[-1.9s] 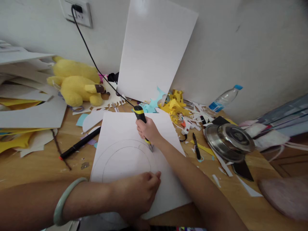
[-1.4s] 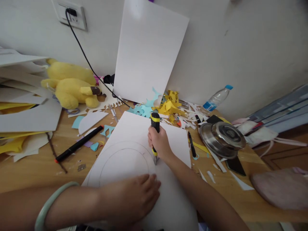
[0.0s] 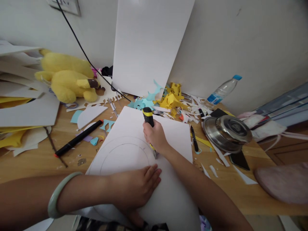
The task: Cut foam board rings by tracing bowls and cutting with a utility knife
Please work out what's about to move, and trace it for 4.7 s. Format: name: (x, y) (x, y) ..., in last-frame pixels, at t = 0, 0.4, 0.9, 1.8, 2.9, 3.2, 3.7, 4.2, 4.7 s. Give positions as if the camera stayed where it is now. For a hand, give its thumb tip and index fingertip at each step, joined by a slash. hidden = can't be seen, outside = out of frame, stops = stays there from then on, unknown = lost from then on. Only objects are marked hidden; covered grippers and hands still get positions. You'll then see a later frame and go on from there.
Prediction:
black and yellow utility knife: (151, 131) (150, 130) (150, 128) (144, 125) (138, 123) (135, 122) (133, 123) (130, 121) (120, 122)
white foam board with traced circles: (144, 166) (144, 164) (144, 164) (144, 162) (143, 161) stops
left hand: (144, 227)/(160, 180) (146, 227)/(160, 180) (147, 221)/(160, 180) (146, 221)/(161, 181) (144, 218)/(161, 182) (144, 212)/(161, 182) (146, 208)/(160, 181) stops
right hand: (144, 124)/(147, 127) (143, 124)/(147, 127) (143, 122)/(146, 125) (136, 121)/(138, 123) (130, 121)/(133, 122) (127, 119)/(132, 120) (125, 122)/(130, 122) (121, 118)/(127, 120) (113, 121)/(117, 121)

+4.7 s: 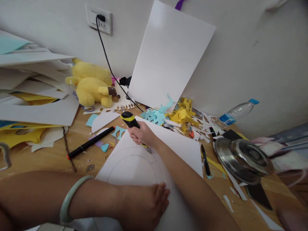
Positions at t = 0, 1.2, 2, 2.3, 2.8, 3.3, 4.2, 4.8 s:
black and yellow utility knife: (136, 131) (183, 95) (193, 126) (198, 127) (185, 139) (184, 139) (181, 136) (179, 134)
white foam board with traced circles: (152, 173) (167, 163) (163, 171) (168, 171) (148, 178) stops
left hand: outside/(168, 203) outside/(170, 182) (159, 195)/(165, 171) (161, 189)/(168, 167) (159, 210)/(168, 180) stops
right hand: (129, 130)/(132, 130) (175, 88)/(179, 93) (192, 117)/(194, 120) (197, 118)/(199, 121) (182, 130)/(184, 134) (181, 130)/(184, 135) (178, 128)/(180, 133) (176, 127)/(179, 131)

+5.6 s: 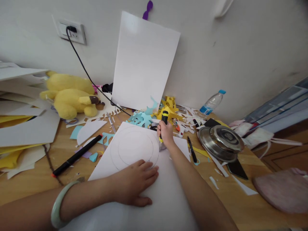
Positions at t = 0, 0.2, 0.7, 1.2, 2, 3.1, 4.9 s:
black and yellow utility knife: (163, 130) (165, 128) (161, 129) (158, 128) hidden (152, 123) hidden
left hand: (151, 205)/(159, 176) (151, 205)/(159, 176) (151, 196)/(156, 165) (149, 198)/(156, 165) stops
right hand: (159, 122)/(162, 126) (160, 121)/(163, 125) (156, 123)/(159, 124) (153, 122)/(156, 124) unknown

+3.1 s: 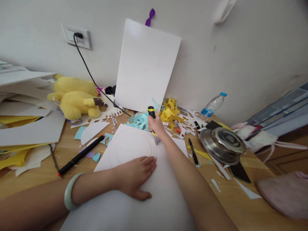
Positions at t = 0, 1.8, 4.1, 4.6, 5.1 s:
white foam board with traced circles: (136, 179) (137, 176) (122, 169) stops
left hand: (150, 198)/(158, 166) (150, 198)/(157, 166) (151, 188)/(156, 163) stops

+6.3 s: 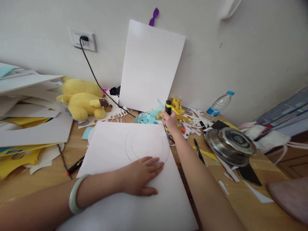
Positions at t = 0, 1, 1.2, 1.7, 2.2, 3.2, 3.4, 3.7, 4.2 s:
black and yellow utility knife: (167, 117) (188, 148) (183, 151) (182, 151) (181, 150) (181, 152) (181, 154) (185, 150) (191, 139)
right hand: (163, 112)/(166, 113) (177, 141)/(179, 143) (172, 145)/(175, 145) (170, 146)/(174, 145) (171, 148)/(174, 146) (172, 150)/(174, 149) (172, 153)/(173, 150) (174, 145)/(177, 146) (183, 129)/(186, 130)

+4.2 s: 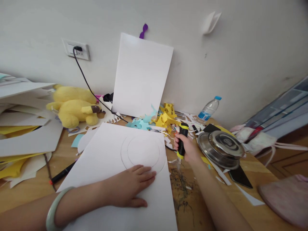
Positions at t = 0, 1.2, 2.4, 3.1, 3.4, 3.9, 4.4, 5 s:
black and yellow utility knife: (181, 144) (171, 136) (172, 135) (167, 131) (169, 132) (169, 133) (167, 131) (166, 131)
left hand: (147, 206)/(157, 179) (168, 181)/(167, 172) (169, 189)/(169, 168) (165, 200)/(169, 169) (166, 197)/(169, 169) (165, 195)/(169, 169) (161, 196)/(169, 169) (160, 198)/(169, 170)
right hand: (174, 133)/(177, 135) (167, 127)/(170, 129) (166, 129)/(170, 130) (162, 126)/(166, 127) (165, 126)/(169, 127) (164, 126)/(168, 128) (161, 125)/(166, 127) (161, 123)/(165, 126)

